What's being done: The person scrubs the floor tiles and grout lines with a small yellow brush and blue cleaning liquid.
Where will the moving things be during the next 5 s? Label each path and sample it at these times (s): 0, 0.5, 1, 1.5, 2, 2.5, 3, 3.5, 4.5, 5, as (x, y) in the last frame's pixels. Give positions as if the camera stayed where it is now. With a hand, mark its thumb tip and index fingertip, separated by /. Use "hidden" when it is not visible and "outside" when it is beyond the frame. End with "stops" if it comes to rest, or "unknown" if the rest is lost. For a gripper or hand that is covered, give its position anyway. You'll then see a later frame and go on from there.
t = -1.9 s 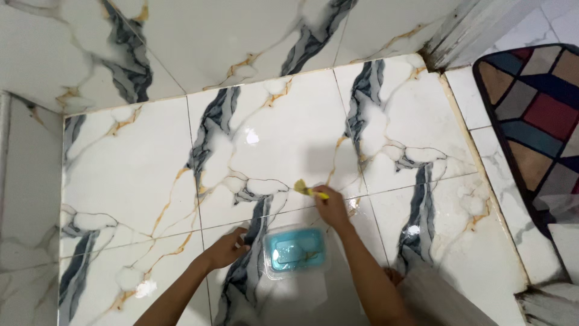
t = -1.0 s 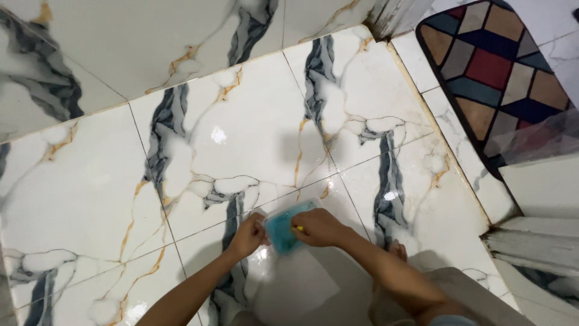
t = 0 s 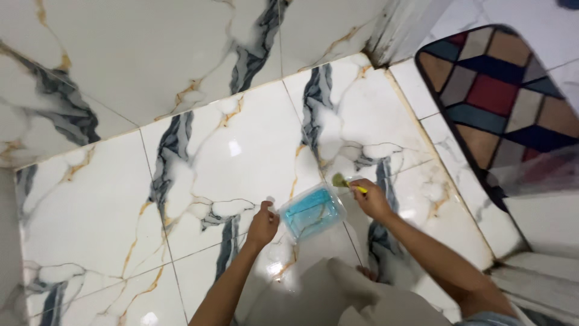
small yellow brush: (348, 185) (358, 154) (346, 161) (352, 177) (350, 178) (344, 143) (337, 96) (293, 82) (371, 61) (405, 104)
left hand: (277, 216)/(270, 204) (272, 210)/(265, 199) (286, 208)/(278, 199) (293, 215)/(286, 204) (292, 217)/(289, 211) (284, 216)/(282, 209) (285, 212)/(284, 205) (286, 201)/(284, 196) (285, 198)/(283, 192) (288, 202)/(286, 196)
right hand: (354, 187)/(351, 183) (362, 159)/(358, 152) (348, 166)/(347, 160) (357, 180)/(355, 175) (354, 184)/(351, 180) (351, 152)/(345, 143) (335, 104)/(332, 98) (296, 87)/(293, 83) (373, 68)/(371, 64) (408, 113)/(408, 106)

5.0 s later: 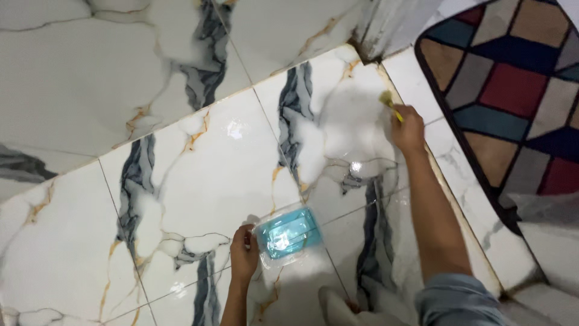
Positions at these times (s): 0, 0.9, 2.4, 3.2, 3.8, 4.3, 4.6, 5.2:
small yellow brush: (392, 106) (383, 187) (336, 226) (370, 216) (419, 190) (399, 200) (396, 200) (397, 207)
left hand: (253, 233)/(252, 225) (254, 235)/(254, 225) (243, 248)/(242, 235) (237, 248)/(236, 236) (238, 244)/(237, 230) (240, 241)/(240, 228) (241, 243)/(241, 230) (246, 245)/(245, 231)
right hand: (396, 118)/(397, 109) (397, 195)/(393, 184) (342, 233)/(338, 225) (375, 219)/(367, 213) (419, 198)/(416, 191) (410, 206)/(408, 196) (408, 209)/(404, 197) (397, 223)/(393, 210)

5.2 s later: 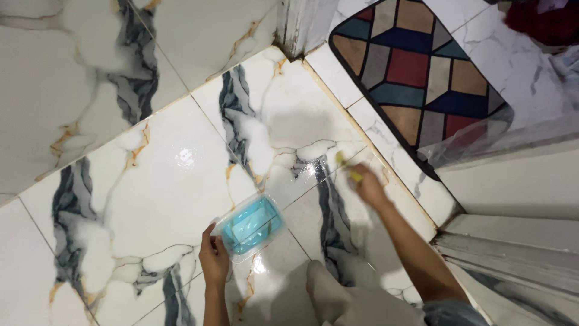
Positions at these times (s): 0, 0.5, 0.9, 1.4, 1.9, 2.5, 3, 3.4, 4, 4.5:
small yellow brush: (347, 167) (345, 169) (358, 157) (341, 154) (337, 149) (325, 160) (319, 179) (275, 229) (319, 187) (314, 169)
clear plastic tub of blue liquid: (250, 226) (250, 226) (250, 226) (250, 226) (250, 226) (250, 226) (242, 225) (254, 215) (274, 206) (267, 219)
left hand: (218, 237)/(213, 224) (217, 236)/(212, 223) (216, 236)/(213, 223) (219, 232)/(215, 221) (217, 232)/(213, 220) (219, 232)/(215, 220) (210, 227)/(207, 217) (226, 212)/(226, 200) (241, 197)/(231, 188) (240, 146)/(232, 133)
right hand: (350, 180)/(345, 170) (348, 180)/(346, 171) (361, 168)/(358, 157) (350, 156)/(346, 147) (346, 154)/(342, 145) (336, 165)/(331, 156) (325, 186)/(321, 178) (278, 239)/(273, 228) (328, 186)/(321, 184) (318, 177)/(315, 170)

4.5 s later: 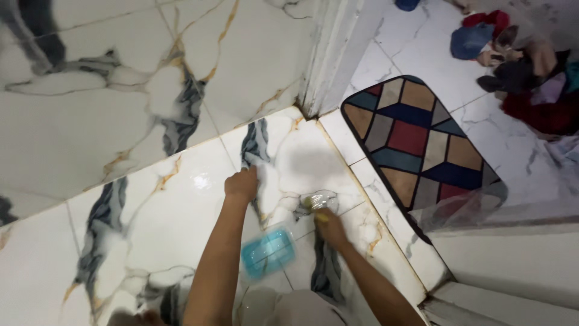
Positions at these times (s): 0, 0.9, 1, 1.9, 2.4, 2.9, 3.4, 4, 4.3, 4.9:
small yellow brush: (315, 211) (330, 197) (321, 198) (329, 199) (295, 189) (335, 189) (307, 195) (333, 188) (315, 177) (289, 193)
left hand: (255, 183)/(251, 172) (274, 164)/(281, 158) (274, 166)/(284, 158) (273, 163)/(285, 154) (271, 162)/(282, 152) (268, 163)/(280, 154) (267, 161)/(278, 151) (266, 159)/(279, 149) (266, 158)/(278, 147) (256, 144)/(266, 133)
right hand: (317, 218)/(316, 212) (321, 203)/(321, 199) (317, 200)/(316, 197) (328, 203)/(328, 201) (300, 199)/(300, 192) (326, 196)/(328, 193) (308, 200)/(311, 198) (327, 192)/(326, 190) (312, 186)/(313, 177) (286, 201)/(285, 195)

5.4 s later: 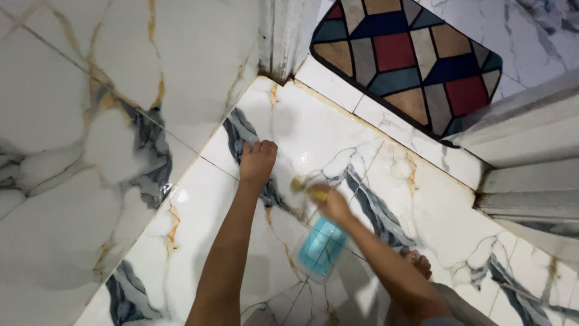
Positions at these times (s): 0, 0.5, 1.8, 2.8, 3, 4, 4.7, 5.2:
small yellow brush: (308, 189) (339, 179) (369, 171) (355, 121) (341, 115) (289, 117) (330, 161) (335, 243)
left hand: (265, 159)/(270, 145) (278, 191)/(279, 186) (309, 234)/(300, 221) (276, 181)/(270, 172) (276, 178)/(270, 169) (249, 163)/(253, 153) (246, 170)/(250, 159) (278, 159)/(284, 149)
right hand: (315, 197)/(310, 190) (343, 189)/(336, 179) (372, 179)/(372, 173) (358, 124)/(357, 123) (346, 118)/(346, 115) (298, 116)/(294, 112) (332, 165)/(332, 161) (338, 245)/(337, 240)

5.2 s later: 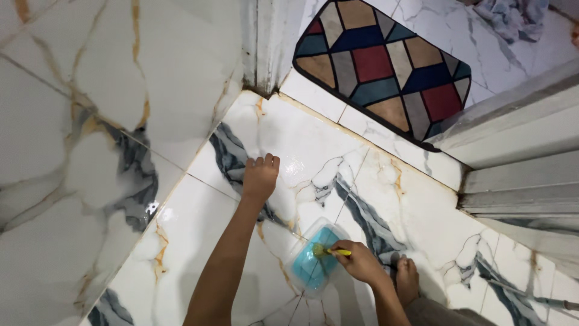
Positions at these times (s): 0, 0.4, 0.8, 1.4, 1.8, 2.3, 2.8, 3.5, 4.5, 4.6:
small yellow brush: (331, 251) (340, 180) (314, 170) (309, 169) (326, 154) (340, 174) (319, 158) (322, 135) (330, 136) (348, 146)
left hand: (268, 172)/(273, 161) (254, 174)/(258, 165) (233, 180)/(236, 169) (242, 177)/(245, 170) (244, 178)/(248, 168) (248, 173)/(251, 165) (235, 176)/(239, 162) (230, 176)/(234, 155) (234, 169)/(236, 151) (231, 171)/(233, 152)
right hand: (334, 252)/(332, 248) (340, 184)/(337, 182) (325, 173)/(321, 164) (319, 169)/(314, 160) (331, 158)/(326, 154) (339, 178)/(334, 174) (323, 162)/(322, 158) (323, 139)/(322, 136) (333, 135)/(331, 136) (349, 147)/(347, 147)

